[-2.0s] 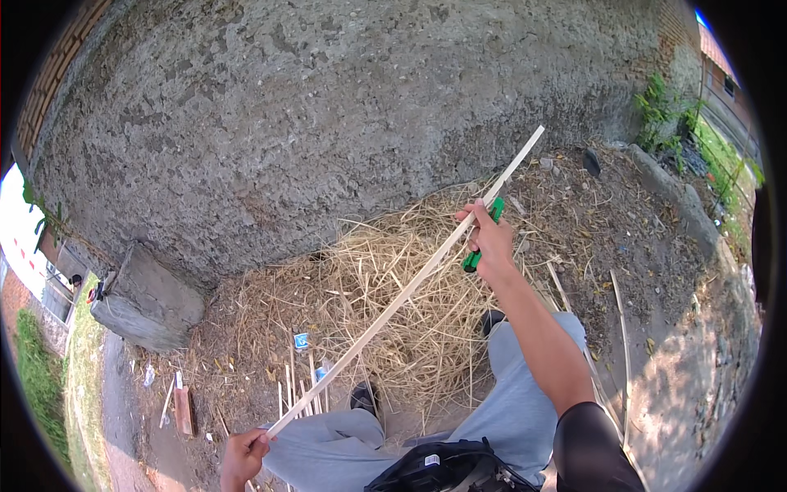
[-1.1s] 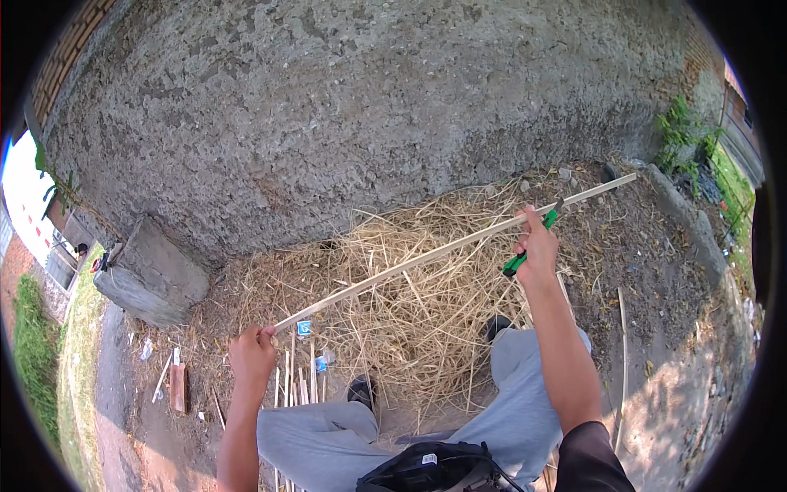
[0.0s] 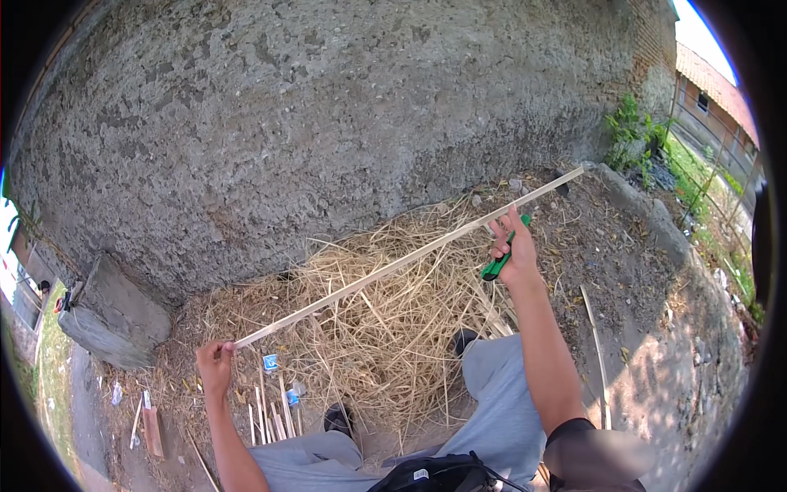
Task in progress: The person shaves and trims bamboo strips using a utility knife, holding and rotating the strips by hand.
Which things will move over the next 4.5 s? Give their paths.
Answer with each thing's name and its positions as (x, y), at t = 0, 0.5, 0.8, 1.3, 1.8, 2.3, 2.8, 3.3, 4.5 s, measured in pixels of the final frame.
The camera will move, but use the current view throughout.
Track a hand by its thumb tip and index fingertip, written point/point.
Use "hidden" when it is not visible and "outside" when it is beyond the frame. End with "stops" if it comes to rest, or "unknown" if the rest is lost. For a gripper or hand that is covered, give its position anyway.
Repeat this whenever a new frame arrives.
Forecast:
green utility knife: (505, 248) (518, 244) (515, 243) (477, 241) (434, 272) (379, 332) (381, 331) (400, 300) (388, 326)
narrow bamboo strip: (412, 257) (410, 271) (410, 270) (379, 292) (355, 353) (346, 380) (349, 393) (348, 422) (337, 391)
left hand: (230, 344)/(229, 349) (222, 353)/(222, 358) (222, 357)/(219, 359) (348, 320)/(327, 282) (342, 364)/(344, 397) (343, 397)/(348, 416) (347, 419)/(346, 433) (338, 466)/(339, 471) (330, 432)/(338, 439)
right hand: (514, 206)/(502, 213) (524, 206)/(512, 210) (516, 209)/(503, 215) (488, 213)/(471, 214) (437, 237)/(415, 244) (375, 338)/(375, 322) (379, 333)/(377, 318) (399, 301)/(400, 291) (383, 331)/(378, 327)

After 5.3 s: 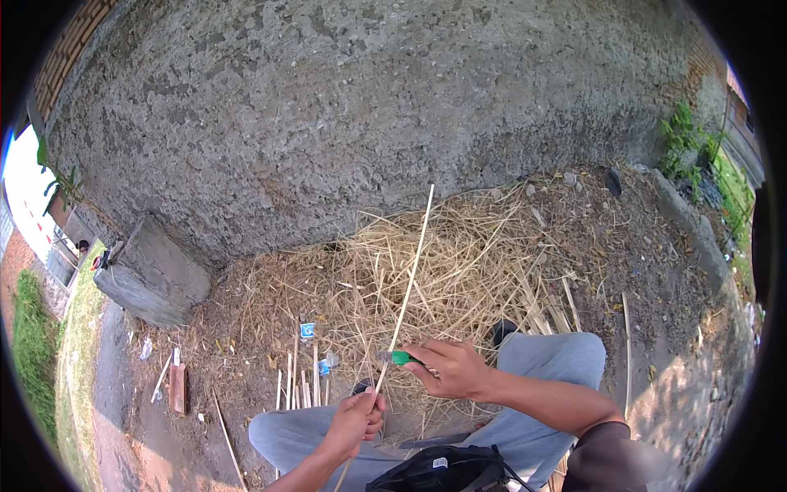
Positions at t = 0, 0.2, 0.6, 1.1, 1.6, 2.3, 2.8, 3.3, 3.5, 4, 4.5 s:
green utility knife: (413, 360) (412, 361) (416, 356) (439, 298) (497, 245) (499, 263) (585, 286) (566, 452) (565, 461) (578, 435) (556, 446)
narrow bamboo strip: (386, 365) (387, 364) (386, 359) (395, 377) (369, 410) (191, 381) hidden hidden hidden hidden hidden
left hand: (372, 389)/(383, 409) (374, 385)/(383, 406) (373, 384)/(380, 409) (376, 408)/(383, 426) (342, 454)/(344, 466) (202, 430)/(201, 428) (275, 470)/(272, 470) (310, 479)/(307, 481) (310, 481)/(307, 483) stops
right hand: (411, 366)/(407, 348) (410, 368)/(406, 351) (408, 367)/(405, 349) (437, 306)/(438, 292) (491, 248)/(494, 252) (494, 268)/(504, 267) (558, 283)/(578, 288) (559, 453)/(568, 456) (557, 464)/(567, 463) (570, 439)/(582, 433) (546, 445)/(553, 445)

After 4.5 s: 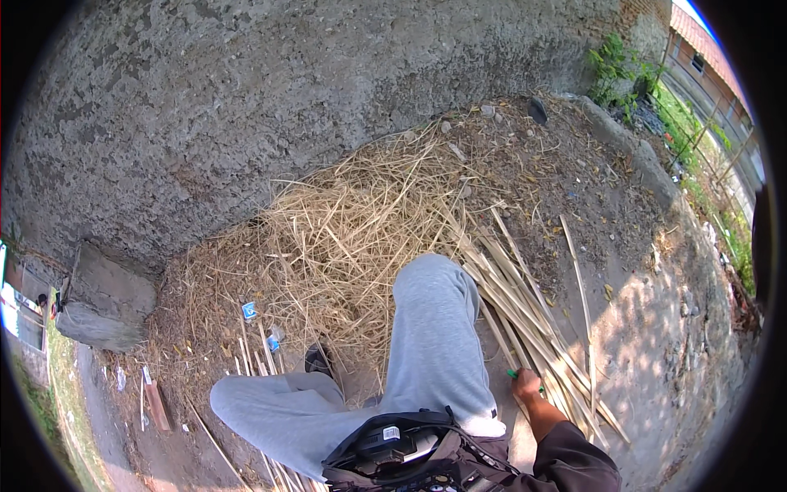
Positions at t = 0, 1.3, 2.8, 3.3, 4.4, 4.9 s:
green utility knife: (521, 378) (569, 365) (379, 180) (339, 217) (351, 200) (446, 167)
wide bamboo strip: hidden (541, 337) (241, 248) (284, 218) (342, 181) (418, 146)
left hand: (294, 465)/(293, 470) (293, 466)/(293, 472) (234, 256)/(229, 248) (263, 252)/(249, 248) (295, 251)/(266, 220) (230, 244)/(209, 236)
right hand: (510, 378)/(518, 377) (556, 370)/(569, 370) (337, 182)/(338, 170) (306, 228)/(318, 221) (325, 181)/(334, 191) (450, 117)/(450, 136)

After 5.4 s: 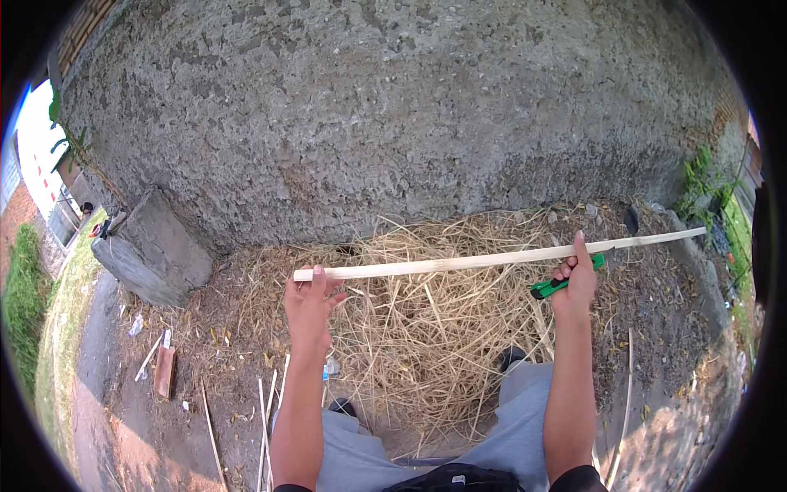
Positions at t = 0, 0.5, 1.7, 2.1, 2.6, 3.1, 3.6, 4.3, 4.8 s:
green utility knife: (568, 277) (566, 279) (536, 280) (528, 281) (528, 284) (506, 292) (489, 296) (460, 310) (496, 273)
wide bamboo strip: (510, 257) (508, 256) (502, 252) (498, 261) (495, 262) (456, 277) (466, 276) (413, 285) (406, 193)
left hand: (320, 269)/(311, 267) (318, 272)/(314, 273) (408, 294)/(378, 266) (360, 274)/(359, 275) (378, 285)/(356, 269) (423, 306)/(404, 289) (400, 304)/(390, 300) (370, 298)/(365, 293) (363, 296)/(356, 288)
right hand: (583, 232)/(579, 254) (581, 233)/(576, 253) (532, 239)/(530, 251) (516, 246)/(517, 258) (517, 245)/(518, 256) (486, 260)/(489, 271) (462, 273)/(463, 282) (448, 304)/(453, 294) (482, 270)/(484, 264)

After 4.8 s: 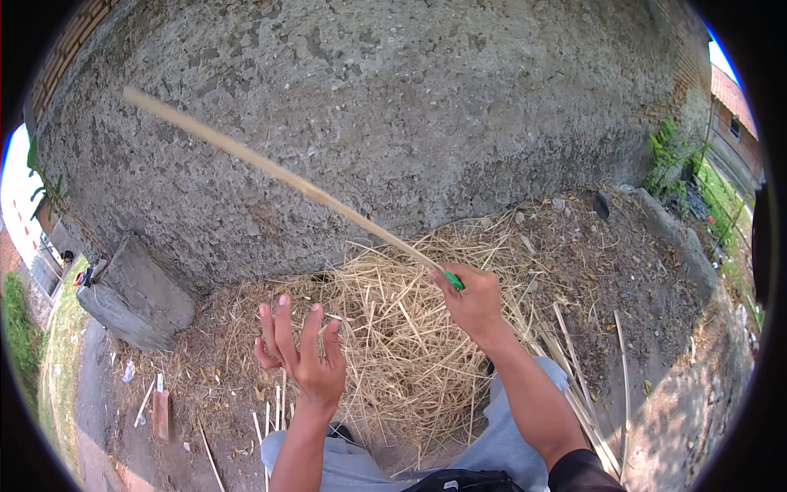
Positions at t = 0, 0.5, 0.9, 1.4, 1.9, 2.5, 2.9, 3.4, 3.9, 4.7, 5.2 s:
green utility knife: (454, 282) (497, 275) (486, 282) (445, 312) (446, 314) (442, 312) (452, 302) (433, 304) (431, 345) (441, 346) (443, 347)
wide bamboo strip: (357, 218) (470, 255) (467, 263) (434, 290) (440, 289) (420, 297) (427, 296) (412, 303) (402, 348) (395, 361) (417, 343)
left hand: (325, 319)/(317, 313) (334, 318)/(331, 313) (369, 324)/(354, 311) (379, 317)/(377, 310) (327, 305)/(330, 308) (370, 330)/(362, 327) (379, 346)/(372, 351) (395, 330)/(415, 357) (387, 361)/(402, 380) (384, 362)/(397, 382) (402, 364)/(420, 385)
right hand: (439, 281)/(440, 275) (482, 242)/(479, 245) (464, 253)/(460, 258) (421, 289)/(416, 291) (425, 287)/(419, 296) (421, 293)/(415, 294) (424, 288)/(423, 301) (412, 308)/(416, 319) (430, 344)/(435, 333) (410, 359)/(418, 345) (417, 344)/(417, 343)

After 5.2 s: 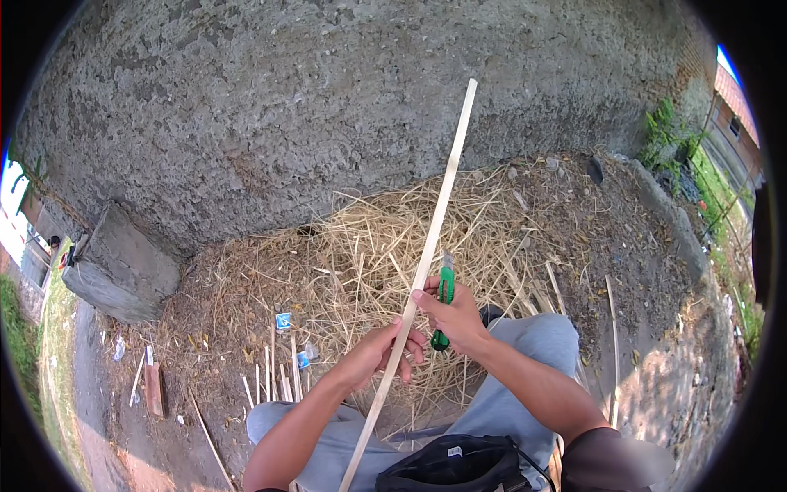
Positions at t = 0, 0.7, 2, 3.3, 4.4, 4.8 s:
green utility knife: (444, 299) (453, 297) (442, 301) (426, 308) (422, 314) (420, 307)
wide bamboo strip: (416, 295) (425, 296) (419, 292) (395, 302) (393, 299) (392, 295)
left hand: (400, 318)/(419, 341) (401, 352)/(399, 349) (393, 345)/(393, 344) (381, 319)/(391, 348) (391, 344)/(382, 346) (388, 347)/(381, 344)
right hand: (416, 295)/(416, 294) (424, 291)/(427, 293) (418, 294)/(421, 294) (420, 307)/(422, 297) (402, 323)/(412, 319) (402, 317)/(413, 314)

